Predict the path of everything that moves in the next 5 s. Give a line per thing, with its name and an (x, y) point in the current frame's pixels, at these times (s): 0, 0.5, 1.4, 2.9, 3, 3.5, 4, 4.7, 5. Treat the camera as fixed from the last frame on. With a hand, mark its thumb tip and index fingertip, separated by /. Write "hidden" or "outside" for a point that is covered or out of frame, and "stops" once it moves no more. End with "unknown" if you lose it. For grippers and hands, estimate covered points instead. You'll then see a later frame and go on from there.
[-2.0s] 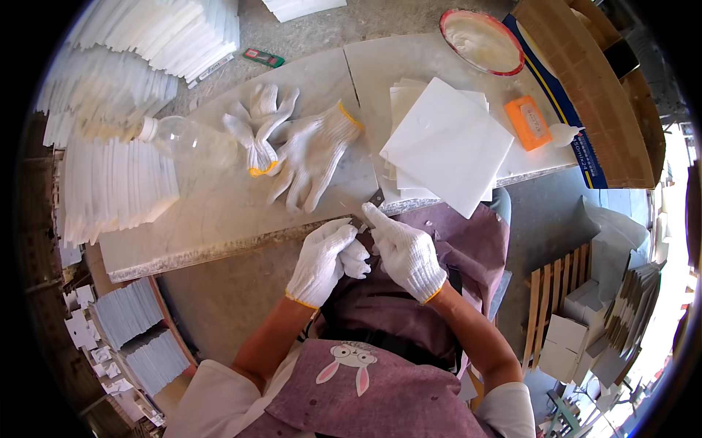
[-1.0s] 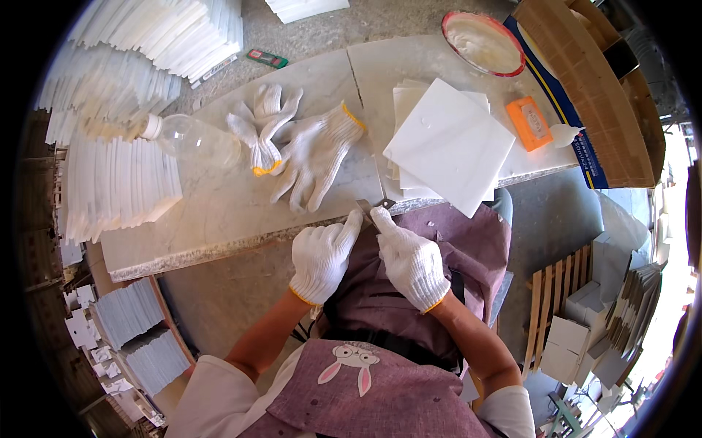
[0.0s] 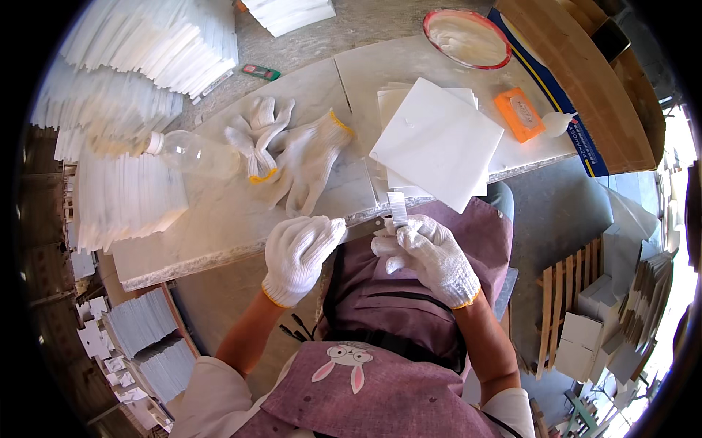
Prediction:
flat metal blade: (398, 208) (358, 199) (361, 199) (360, 195) (356, 201) (349, 207) (344, 213) (383, 213) (439, 242)
flat metal blade: (365, 228) (358, 225) (345, 216) (342, 214) (341, 215) (348, 215) (358, 206) (329, 207) (373, 242)
left hand: (330, 238)/(336, 226) (338, 248)/(345, 225) (324, 229)/(331, 229) (337, 230)/(338, 225) (336, 230)/(338, 226) (335, 229)/(336, 224) (336, 231)/(337, 226) (303, 226)/(306, 222) (344, 242)/(346, 240)
right hand: (404, 232)/(387, 228) (371, 217)/(359, 214) (383, 226)/(378, 191) (377, 226)/(369, 197) (379, 225)/(372, 196) (376, 228)/(369, 202) (369, 235)/(361, 208) (401, 240)/(396, 208) (443, 271)/(436, 247)

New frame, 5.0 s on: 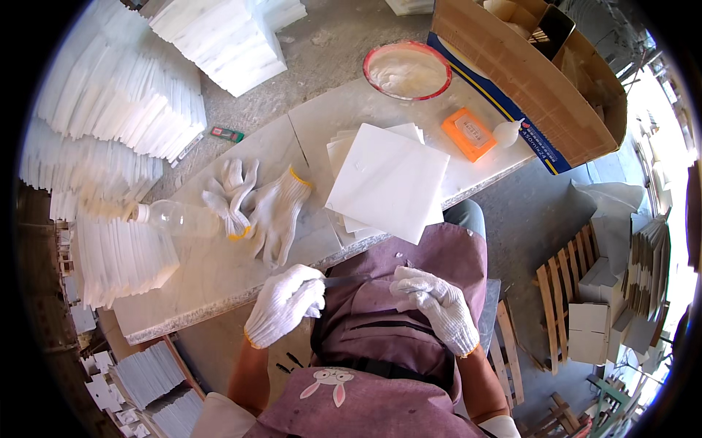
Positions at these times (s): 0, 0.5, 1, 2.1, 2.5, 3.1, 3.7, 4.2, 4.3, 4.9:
flat metal blade: (404, 272) (412, 272) (442, 257) (437, 79) (459, 116) (420, 227) (465, 176) (423, 105) (421, 100) (402, 85)
flat metal blade: (344, 280) (427, 284) hidden (434, 81) stops
square white marble tile: (388, 182) (388, 182) (388, 182) (388, 182) (388, 182) (393, 177) (345, 204) (333, 217) (332, 222) (311, 242)
left hand: (316, 284)/(320, 282) (385, 249)/(391, 220) (411, 304)/(418, 269) (327, 204)/(313, 184) (350, 212)/(323, 193) (372, 177)/(358, 184) (315, 216)/(318, 204) (300, 221)/(304, 217) (298, 223)/(301, 222) (278, 237)/(283, 239)
right hand: (412, 297)/(402, 276) (438, 294)/(428, 285) (463, 283)/(452, 275) (463, 91)/(460, 86) (477, 129)/(467, 112) (424, 245)/(416, 239) (477, 194)/(466, 187) (444, 118)/(440, 107) (441, 110)/(437, 99) (419, 90)/(411, 89)

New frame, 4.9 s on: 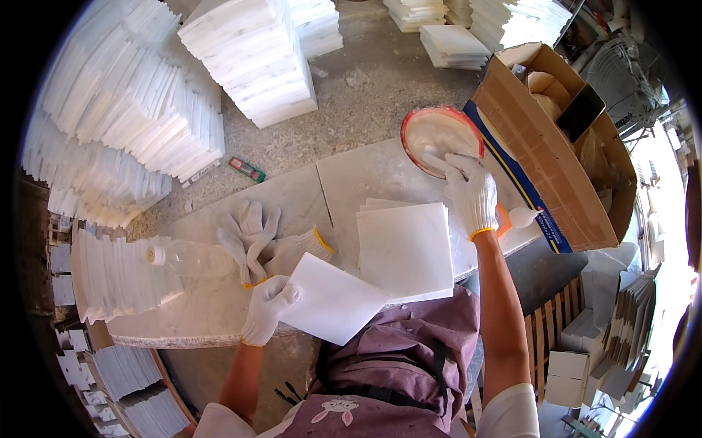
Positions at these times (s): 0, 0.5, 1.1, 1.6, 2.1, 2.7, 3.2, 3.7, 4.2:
flat metal blade: (437, 157) (444, 167) (366, 254) (357, 253) (356, 253) (366, 219) (303, 225) (406, 164) (455, 151)
square white marble tile: (329, 299) (337, 299) (340, 297) (338, 297) (338, 297) (338, 297) (338, 316) (338, 298) (341, 303)
white knit glove with yellow cuff: (299, 251) (299, 251) (299, 251) (299, 251) (299, 251) (299, 251) (293, 261) (286, 244) (286, 244)
left hand: (296, 290)/(300, 290) (304, 295)/(308, 294) (311, 294)/(315, 290) (312, 294)/(315, 288) (312, 294)/(315, 288) (310, 293)/(315, 289) (305, 308)/(311, 306) (313, 292)/(317, 290) (314, 295)/(316, 292)
right hand: (452, 166)/(444, 161) (460, 180)/(452, 169) (376, 273)/(370, 255) (365, 274)/(360, 255) (365, 274)/(359, 255) (373, 246)/(369, 225) (315, 232)/(306, 223) (422, 187)/(411, 170) (472, 171)/(470, 160)

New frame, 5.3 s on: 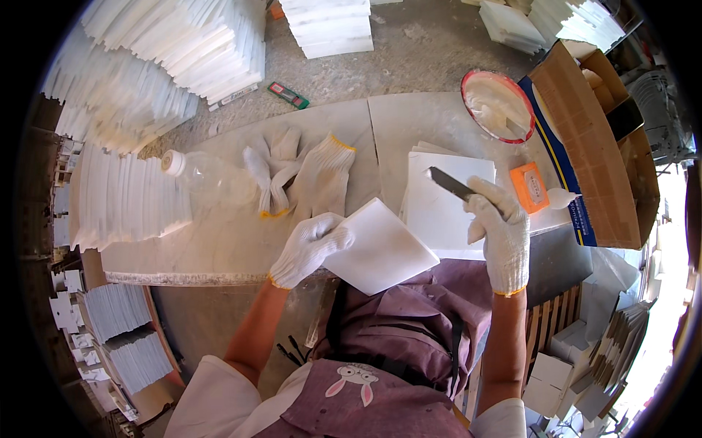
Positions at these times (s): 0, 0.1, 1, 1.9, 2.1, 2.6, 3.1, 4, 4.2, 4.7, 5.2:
flat metal blade: (451, 184) (430, 197) (408, 206) (488, 115) (495, 124) stops
small white glue bottle: (560, 198) (560, 198) (560, 198) (560, 198) (560, 198) (559, 199) (538, 226) (413, 227) (412, 222) (412, 217) (411, 216)
right hand: (479, 198)/(473, 183) (459, 210)/(455, 193) (439, 220)/(437, 200) (497, 123)/(500, 116) (507, 146)/(515, 132) (550, 202)/(571, 206) (540, 229)/(544, 221) (427, 237)/(433, 212) (429, 231)/(433, 208) (429, 224)/(430, 204) unknown

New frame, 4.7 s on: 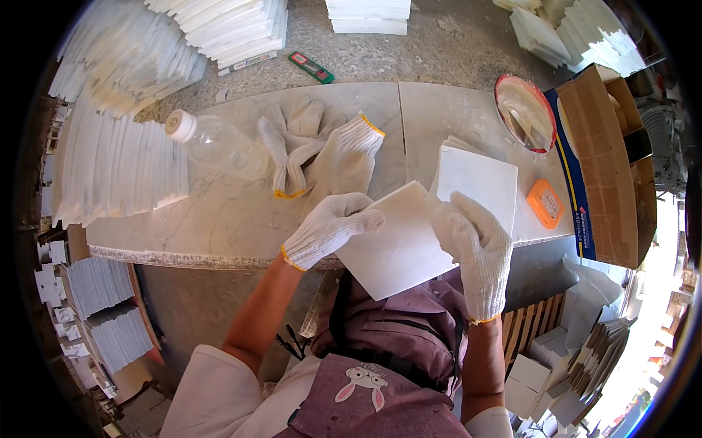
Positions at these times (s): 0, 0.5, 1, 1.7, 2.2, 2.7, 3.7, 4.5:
flat metal blade: (521, 128) (521, 128) (521, 128) (521, 128) (521, 128) (521, 128) (523, 129) (523, 150)
square white marble tile: (394, 241) (394, 241) (394, 241) (392, 243) (401, 255) (411, 256) (372, 233) (387, 244)
small white glue bottle: (441, 214) (441, 212) (441, 211) (551, 259) (573, 210) stops
left hand: (385, 218)/(379, 223) (383, 217)/(377, 224) (384, 216)/(378, 224) (379, 213)/(373, 219) (386, 228)/(376, 233) (394, 228)/(384, 234) (350, 205)/(348, 209) (369, 225)/(365, 228)

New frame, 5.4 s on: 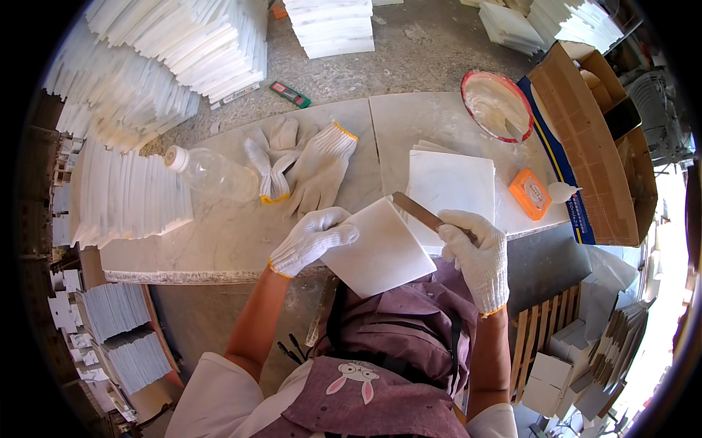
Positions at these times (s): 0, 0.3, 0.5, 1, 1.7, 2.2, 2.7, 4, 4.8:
flat metal blade: (418, 211) (417, 210) (418, 209) (500, 130) (489, 121) stops
small white glue bottle: (562, 193) (562, 193) (562, 193) (562, 193) (562, 193) (561, 192) (524, 230) (411, 215) (412, 213)
right hand: (447, 230)/(444, 217) (446, 230)/(444, 216) (448, 231)/(446, 216) (514, 154)/(514, 147) (548, 221)/(560, 218) (552, 193)/(568, 195) (525, 238)/(530, 220) (427, 222)/(429, 204) (429, 219)/(427, 202)

